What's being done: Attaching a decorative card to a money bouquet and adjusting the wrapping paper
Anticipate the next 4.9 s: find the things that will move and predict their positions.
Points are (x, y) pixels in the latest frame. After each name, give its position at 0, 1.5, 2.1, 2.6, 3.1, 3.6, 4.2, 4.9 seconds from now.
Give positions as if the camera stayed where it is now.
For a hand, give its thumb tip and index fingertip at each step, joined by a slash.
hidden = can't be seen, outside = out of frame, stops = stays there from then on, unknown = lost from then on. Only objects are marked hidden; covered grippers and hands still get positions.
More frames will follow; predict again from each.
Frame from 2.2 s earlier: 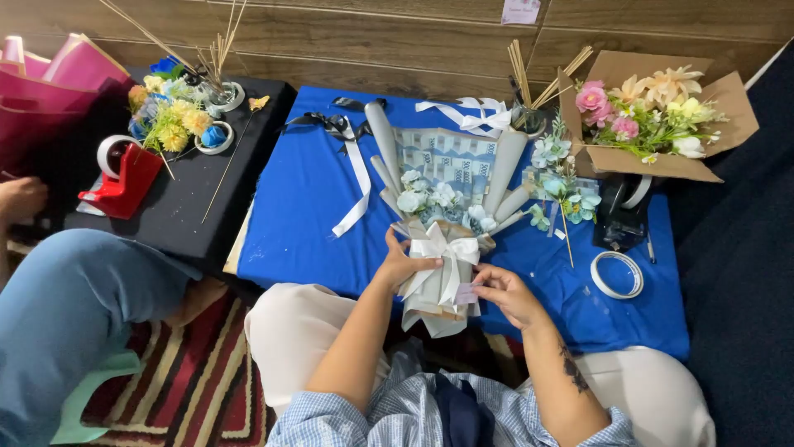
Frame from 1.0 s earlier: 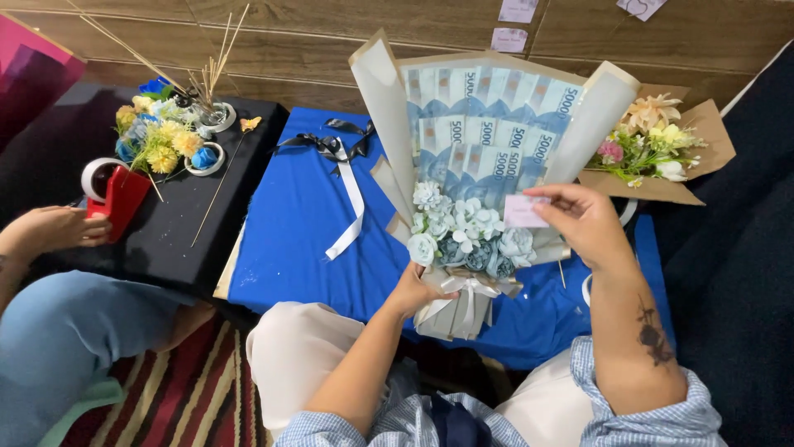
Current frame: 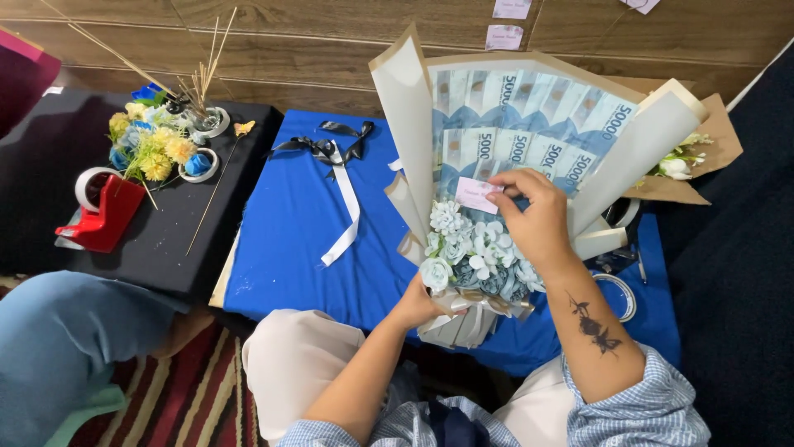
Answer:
blue money bouquet with white bow: (499, 209) (501, 207) (500, 207) (459, 192) (454, 191) (465, 194) (480, 202) (475, 197)
small pink card: (478, 195) (466, 195) (465, 194) (424, 178) (421, 179) (432, 183) (451, 192) (446, 184)
left hand: (471, 311)/(459, 262) (472, 311)/(460, 261) (471, 313)/(460, 264) (451, 291)/(432, 246) (449, 292)/(431, 248) (446, 296)/(434, 246) (454, 292)/(438, 244) (457, 290)/(437, 244)
right hand: (491, 193)/(491, 184) (487, 189)/(475, 200) (495, 202)/(468, 205) (665, 183)/(670, 179) (578, 198)/(559, 199) (493, 221)/(497, 194) (466, 203)/(469, 179) (521, 187)/(535, 159)

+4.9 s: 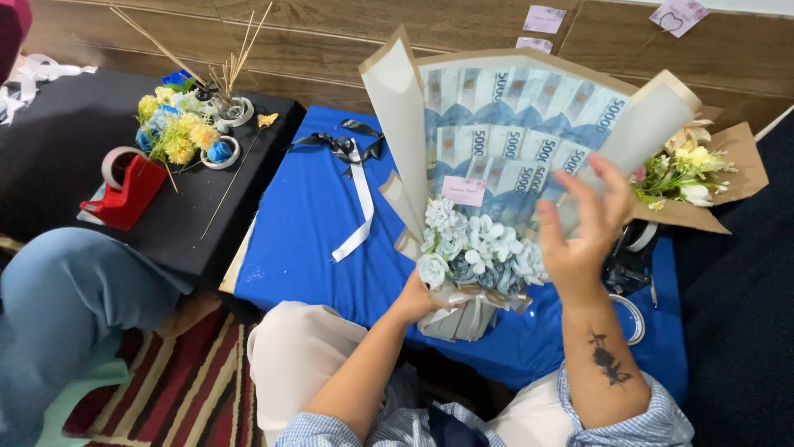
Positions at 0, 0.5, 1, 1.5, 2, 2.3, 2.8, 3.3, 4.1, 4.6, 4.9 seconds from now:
blue money bouquet with white bow: (490, 206) (443, 192) (471, 168) (451, 220) (456, 231) (453, 230) (459, 231) (456, 231) (459, 234) stops
small pink card: (463, 191) (407, 168) (435, 141) (411, 216) (420, 222) (429, 224) stops
left hand: (464, 297)/(449, 249) (457, 286)/(439, 256) (445, 296)/(451, 243) (325, 214)/(330, 210) (444, 270)/(449, 263) (439, 263)/(445, 255) (441, 289)/(445, 277) (450, 294)/(459, 280) (458, 312)/(452, 286) (469, 308)/(463, 277) (476, 295)/(466, 258)
right hand: (540, 200)/(556, 174) (491, 296)/(505, 255) (503, 299)/(497, 255) (523, 321)/(509, 281) (512, 309)/(509, 284) (524, 286)/(538, 282) (486, 268)/(458, 263) (492, 276)/(472, 278) (495, 274)/(469, 275) (512, 268)/(497, 268) (510, 267)/(498, 259)

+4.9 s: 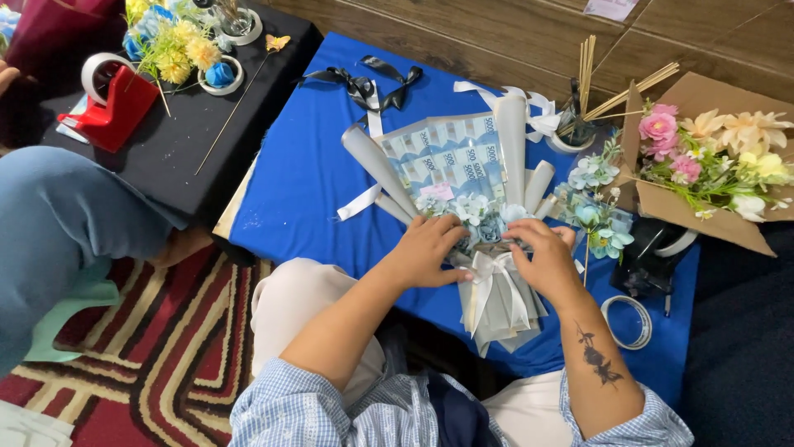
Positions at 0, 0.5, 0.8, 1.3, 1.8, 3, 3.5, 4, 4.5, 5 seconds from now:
left hand: (473, 276)/(469, 234) (453, 277)/(458, 248) (454, 272)/(461, 240) (456, 275)/(460, 260) (471, 262)/(495, 240) (469, 278)/(486, 252) (468, 278)/(489, 253) stops
right hand: (514, 250)/(503, 240) (501, 262)/(502, 227) (501, 242)/(494, 230) (492, 266)/(488, 252) (524, 243)/(519, 231) (504, 257)/(505, 231) (529, 227)/(509, 230) (520, 241)/(493, 228) (530, 230)/(512, 232) (528, 240)/(498, 225)

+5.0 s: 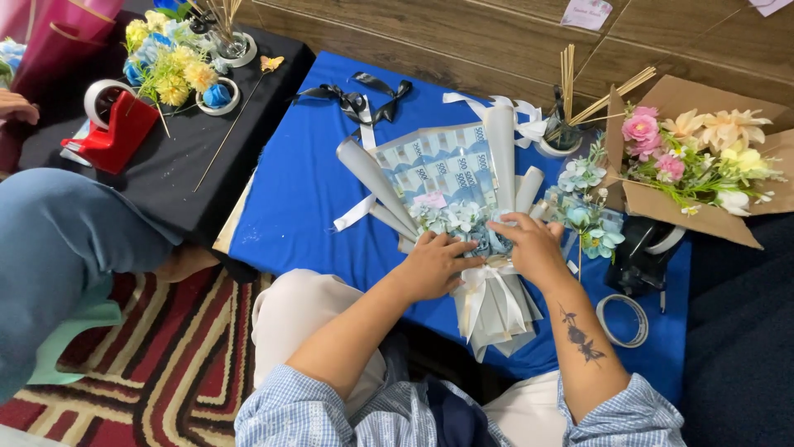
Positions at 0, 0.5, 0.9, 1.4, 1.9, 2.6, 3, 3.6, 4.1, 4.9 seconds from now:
left hand: (461, 283)/(484, 259) (451, 255)/(456, 242) (474, 286)/(470, 256) (482, 285)/(473, 246) (481, 292)/(468, 260) (471, 286)/(473, 240) (452, 286)/(452, 252) (458, 295)/(449, 259) (475, 289)/(478, 244) (453, 293)/(461, 246)
right hand: (520, 242)/(491, 229) (508, 241)/(490, 236) (500, 254)/(490, 258) (499, 251)/(488, 247) (499, 257)/(485, 255) (502, 256)/(489, 230) (491, 256)/(459, 249) (520, 241)/(498, 234) (507, 248)/(500, 240) (530, 256)/(535, 237)

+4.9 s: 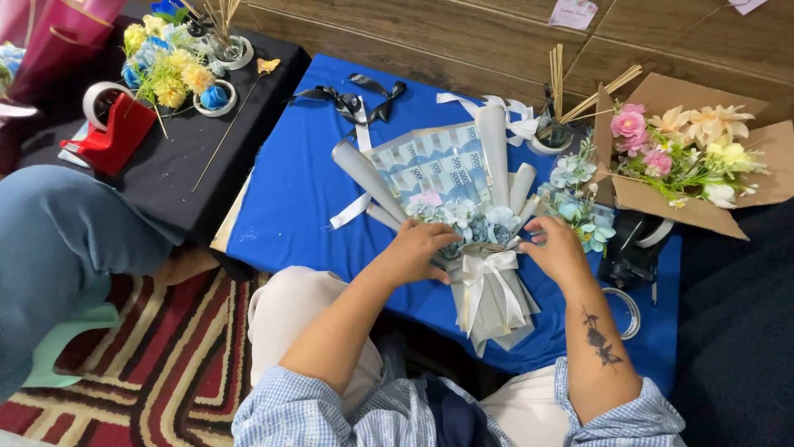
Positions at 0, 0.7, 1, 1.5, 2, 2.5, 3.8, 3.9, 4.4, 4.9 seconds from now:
left hand: (448, 287)/(456, 240) (432, 256)/(448, 258) (432, 264)/(448, 263) (432, 265)/(452, 261) (423, 266)/(451, 261) (433, 267)/(448, 264) (436, 295)/(451, 261) (435, 297)/(452, 261) (407, 238)/(418, 233) (421, 278)/(431, 248)
right hand: (523, 250)/(528, 231) (503, 250)/(478, 247) (496, 261)/(478, 267) (497, 251)/(480, 250) (492, 254)/(469, 252) (487, 260)/(471, 255) (488, 254)/(467, 243) stops

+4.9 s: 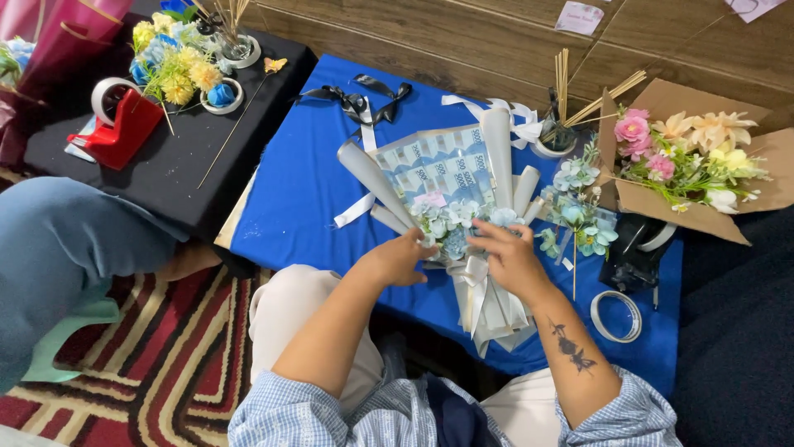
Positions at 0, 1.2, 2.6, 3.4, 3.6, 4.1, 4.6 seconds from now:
left hand: (424, 280)/(435, 250) (478, 291)/(475, 255) (475, 294)/(473, 253) (472, 292)/(474, 253) (472, 291)/(475, 253) (497, 282)/(503, 233) (492, 290)/(487, 255)
right hand: (495, 253)/(467, 245) (509, 246)/(491, 245) (509, 249)/(485, 223) (514, 255)/(486, 253) (513, 249)/(496, 258) (529, 242)/(512, 238) (527, 249)/(513, 245)

